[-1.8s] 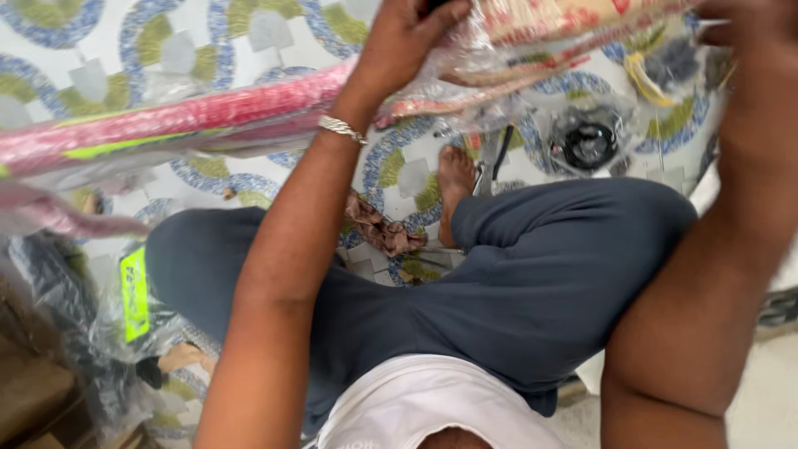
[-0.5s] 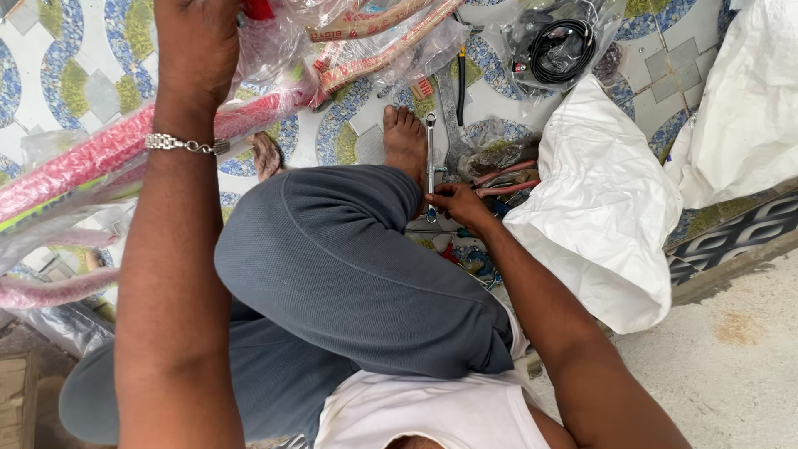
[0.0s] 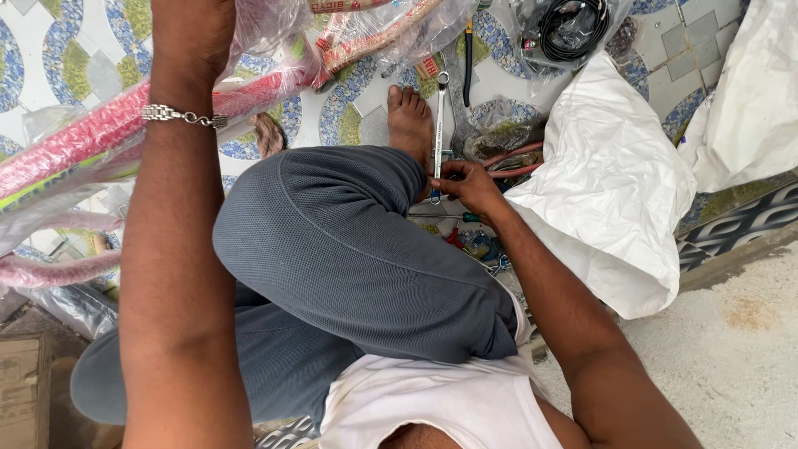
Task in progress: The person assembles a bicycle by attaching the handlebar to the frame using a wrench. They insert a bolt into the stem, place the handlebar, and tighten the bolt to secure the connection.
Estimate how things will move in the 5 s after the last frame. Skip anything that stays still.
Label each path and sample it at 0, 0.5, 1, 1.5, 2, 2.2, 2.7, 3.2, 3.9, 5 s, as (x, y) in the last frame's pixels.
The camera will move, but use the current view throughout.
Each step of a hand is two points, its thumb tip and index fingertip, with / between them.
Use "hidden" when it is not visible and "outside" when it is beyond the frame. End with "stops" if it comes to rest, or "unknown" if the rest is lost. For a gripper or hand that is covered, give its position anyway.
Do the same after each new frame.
silver ring wrench with blue end: (439, 137) (455, 153) (771, 67) (350, 45) outside outside outside outside outside outside
right hand: (433, 183)/(433, 175) (444, 164)/(447, 145) outside/(751, 79) (297, 90)/(270, 65) (256, 17)/outside (298, 12)/outside (196, 40)/(208, 12) (280, 15)/outside (227, 26)/outside (198, 28)/outside

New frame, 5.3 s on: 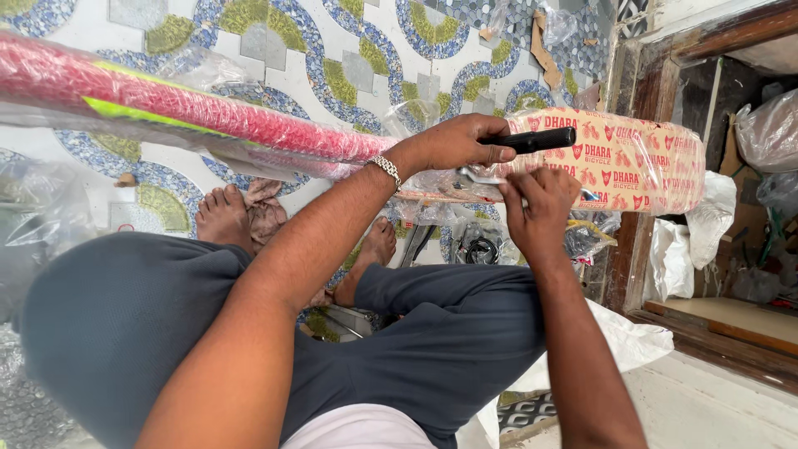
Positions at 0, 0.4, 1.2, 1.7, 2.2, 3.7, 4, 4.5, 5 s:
silver ring wrench with blue end: (526, 186) (554, 165) (548, 167) (551, 193) (522, 183) (540, 187) (520, 193) (541, 186) (524, 188)
left hand: (514, 155)/(503, 150) (514, 151)/(504, 149) (508, 127)/(498, 151) (486, 100)/(494, 158) (480, 99)/(494, 159) (492, 122)/(499, 151) (502, 144)/(508, 147) stops
right hand: (501, 182)/(507, 176) (503, 166)/(516, 159) (508, 172)/(513, 168) (502, 192)/(517, 187) (495, 179)/(501, 173) (515, 181)/(513, 171) (500, 195)/(505, 185) (511, 191)/(508, 182) (500, 189)/(504, 182)

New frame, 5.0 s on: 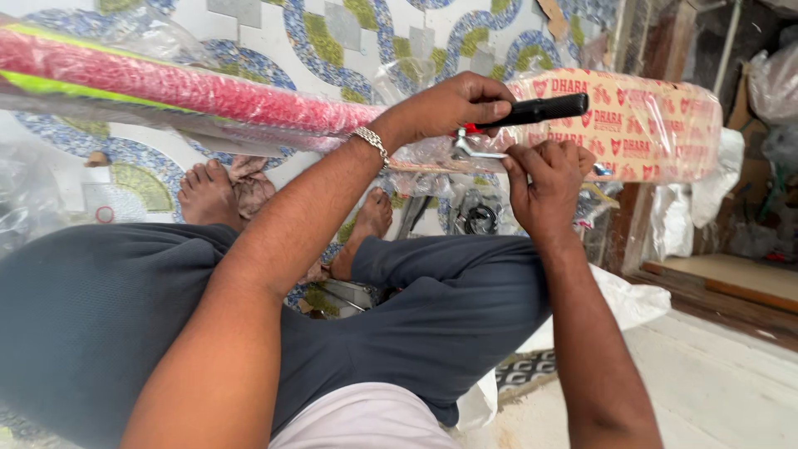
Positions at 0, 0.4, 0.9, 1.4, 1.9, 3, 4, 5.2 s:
silver ring wrench with blue end: (530, 158) (557, 158) (542, 177) (528, 153) (552, 144) (549, 179) (547, 140) (553, 130)
left hand: (510, 113)/(514, 120) (510, 110)/(513, 119) (512, 116)/(514, 124) (510, 114)/(511, 121) (496, 73)/(504, 120) (491, 82)/(505, 144) (482, 69)/(499, 125) (454, 141)/(469, 88)
right hand: (504, 161)/(509, 153) (521, 155)/(522, 156) (512, 174)/(519, 167) (503, 153)/(511, 152) (503, 150)/(522, 156) (517, 177)/(525, 175) (514, 148)/(516, 153) (511, 143)/(514, 134)

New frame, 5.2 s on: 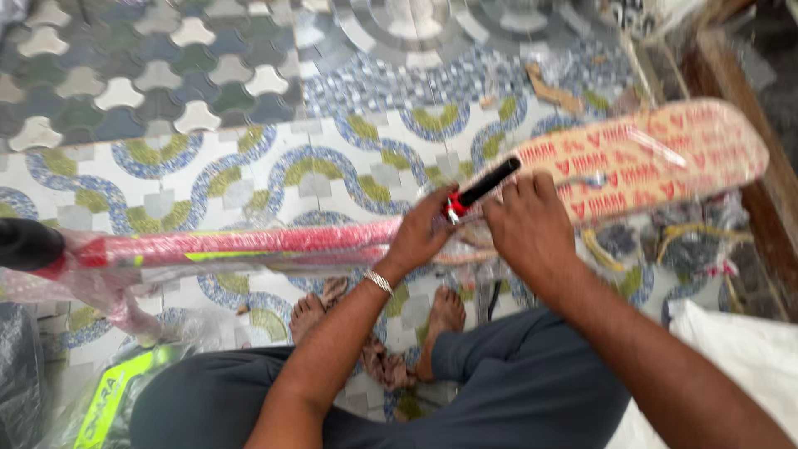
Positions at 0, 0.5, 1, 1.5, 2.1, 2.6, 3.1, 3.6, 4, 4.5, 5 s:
silver ring wrench with blue end: (529, 196) (530, 214) (530, 208) (504, 189) (480, 181) (520, 201) (523, 204) (519, 219) (499, 194) (533, 216) (517, 216)
right hand: (497, 215)/(499, 208) (500, 227)/(509, 220) (493, 218)/(499, 211) (481, 212)/(492, 208) (470, 215)/(481, 198) (476, 213)/(489, 208) (491, 220)/(489, 210) (481, 225)/(493, 220) (473, 219)/(485, 215) (486, 229)/(497, 226) (478, 219)/(486, 215)

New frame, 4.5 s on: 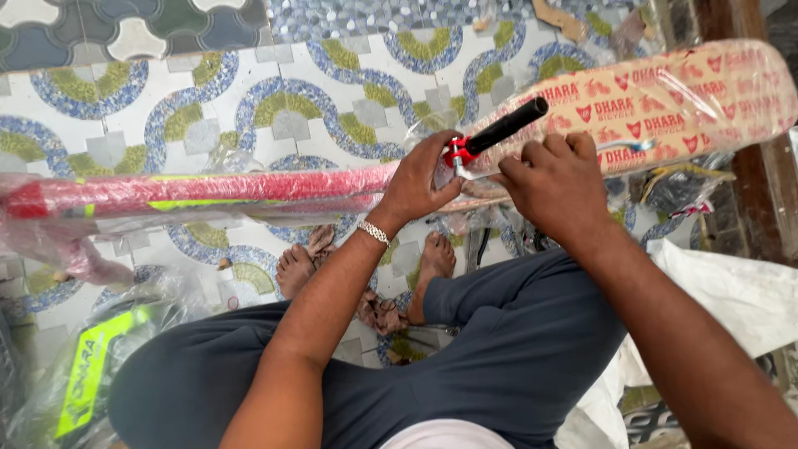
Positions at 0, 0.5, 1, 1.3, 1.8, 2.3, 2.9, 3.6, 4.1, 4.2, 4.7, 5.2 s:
silver ring wrench with blue end: (554, 158) (535, 158) (518, 135) (538, 162) (551, 153) (546, 151) (543, 154) (536, 137) (534, 156) (546, 156) (543, 145) (523, 134)
right hand: (498, 177)/(511, 172) (489, 164)/(497, 160) (487, 169)/(497, 155) (492, 173)/(498, 166) (488, 167)/(496, 159) (487, 168)/(495, 160) (492, 173)/(505, 167) (491, 154)/(499, 158) (509, 163)/(527, 159) (517, 167)/(538, 161) (502, 157)/(519, 150) (492, 157)/(508, 153)

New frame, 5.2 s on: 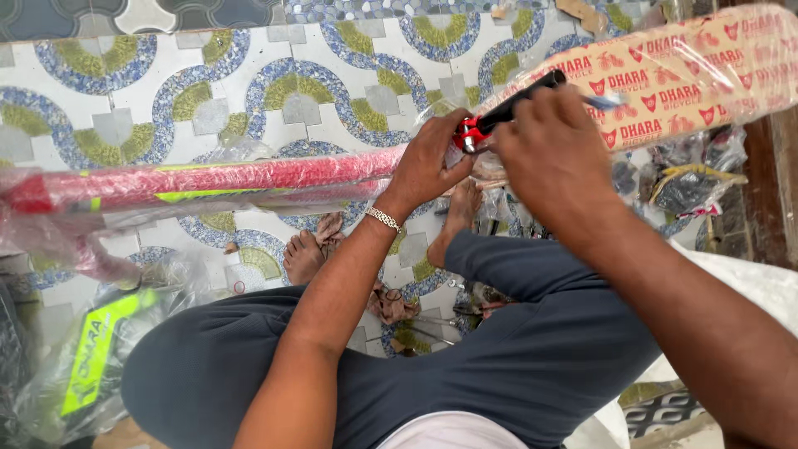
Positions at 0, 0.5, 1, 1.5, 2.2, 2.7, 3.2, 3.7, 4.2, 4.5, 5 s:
silver ring wrench with blue end: (542, 120) (551, 123) (567, 127) (549, 121) (563, 145) (561, 136) (521, 112) (547, 143) (513, 109) (542, 113) (535, 122)
right hand: (509, 143)/(525, 139) (519, 137)/(533, 135) (515, 146)/(546, 140) (512, 145)/(527, 137) (525, 154)/(548, 150) (511, 149)/(532, 145) (494, 134)/(510, 128) (511, 153)/(528, 150) (504, 146)/(518, 129) (515, 131)/(528, 127) (513, 136)/(527, 132)

